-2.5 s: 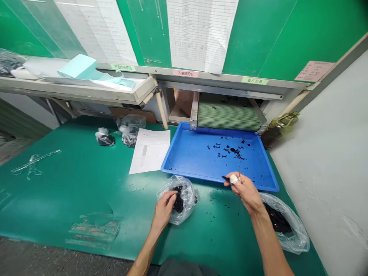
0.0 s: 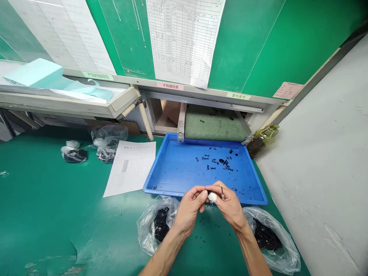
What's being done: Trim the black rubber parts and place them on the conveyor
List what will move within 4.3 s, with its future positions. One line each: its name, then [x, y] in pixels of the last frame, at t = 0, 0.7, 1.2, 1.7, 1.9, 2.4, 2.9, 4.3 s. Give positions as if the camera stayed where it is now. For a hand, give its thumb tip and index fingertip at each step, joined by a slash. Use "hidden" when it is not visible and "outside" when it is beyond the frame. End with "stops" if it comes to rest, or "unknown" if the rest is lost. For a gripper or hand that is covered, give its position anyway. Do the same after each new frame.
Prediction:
thin metal trimming knife: [222, 192] [224, 215] [224, 224] [227, 223] [226, 222] [213, 218] [225, 231] [197, 220]
small black rubber part: [207, 196] [210, 213] [209, 217] [209, 218] [208, 218] [200, 213] [202, 212] hidden
left hand: [208, 191]/[210, 190] [210, 213]/[208, 208] [209, 217]/[207, 214] [211, 220]/[209, 213] [210, 221]/[208, 214] [201, 214]/[199, 212] [204, 214]/[203, 209] [157, 220]/[163, 217]
right hand: [210, 195]/[203, 190] [218, 216]/[211, 209] [217, 222]/[208, 216] [216, 223]/[209, 221] [215, 224]/[208, 223] [218, 226]/[208, 210] [215, 226]/[205, 215] [201, 232]/[195, 226]

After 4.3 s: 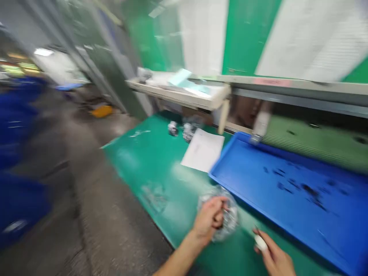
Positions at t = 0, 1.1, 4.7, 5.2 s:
thin metal trimming knife: [258, 233] outside hidden outside
round black rubber part: hidden hidden [321, 200] [298, 267]
left hand: [227, 203]/[230, 204] [251, 237]/[248, 236] [327, 196]/[324, 197] [307, 268]/[302, 271]
right hand: [261, 249]/[252, 236] outside unknown

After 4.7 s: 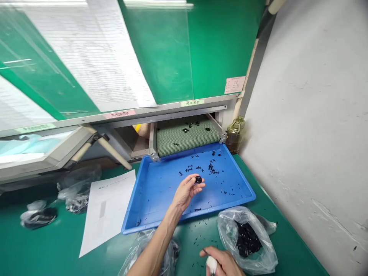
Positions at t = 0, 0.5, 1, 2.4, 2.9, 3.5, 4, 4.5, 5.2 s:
thin metal trimming knife: hidden [222, 257] [190, 264] hidden hidden hidden [170, 272] [184, 257] [178, 247]
round black rubber part: [198, 180] [200, 256] [176, 271] hidden hidden [133, 270] hidden hidden hidden
round black rubber part: hidden hidden hidden hidden hidden [139, 247] outside [163, 260] [168, 250]
left hand: [197, 176]/[200, 176] [200, 252]/[206, 253] [173, 267]/[185, 265] unknown

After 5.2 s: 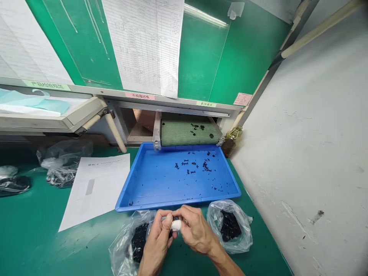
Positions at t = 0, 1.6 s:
left hand: [173, 213]/[175, 217] [181, 198]/[179, 198]
right hand: [182, 222]/[171, 220] [212, 140]/[211, 136]

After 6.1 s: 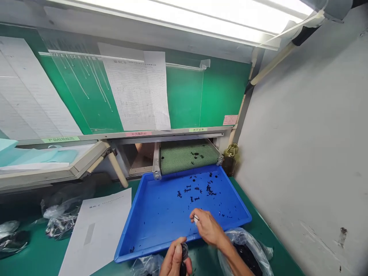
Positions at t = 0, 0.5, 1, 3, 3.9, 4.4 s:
thin metal trimming knife: [198, 219] [199, 204] [200, 190] hidden hidden hidden
round black rubber part: hidden hidden [173, 256] outside [249, 255] hidden
right hand: [199, 223]/[189, 222] [195, 153]/[195, 152] [190, 183]/[185, 179] [165, 162]/[162, 162] [214, 178]/[215, 178] [200, 180]/[201, 178]

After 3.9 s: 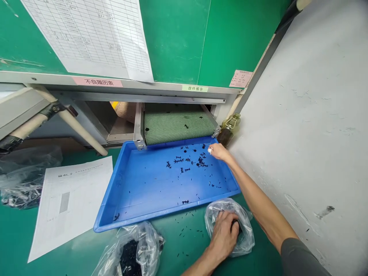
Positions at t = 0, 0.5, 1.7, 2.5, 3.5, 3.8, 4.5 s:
thin metal trimming knife: hidden hidden [200, 248] [194, 232] [172, 234] [176, 218] [211, 164]
round black rubber part: hidden hidden [171, 247] [169, 242] [165, 231] [168, 219] [174, 189]
left hand: [235, 223]/[242, 222] [210, 214]/[215, 218] [168, 246]/[173, 245] [165, 243]/[171, 236] [162, 232]/[170, 227] [165, 216]/[174, 216] [176, 191]/[178, 188]
right hand: [207, 152]/[209, 151] [191, 152]/[193, 150] [176, 249]/[172, 245] [177, 246]/[171, 239] [178, 244]/[172, 257] [176, 222]/[177, 236] [210, 166]/[207, 166]

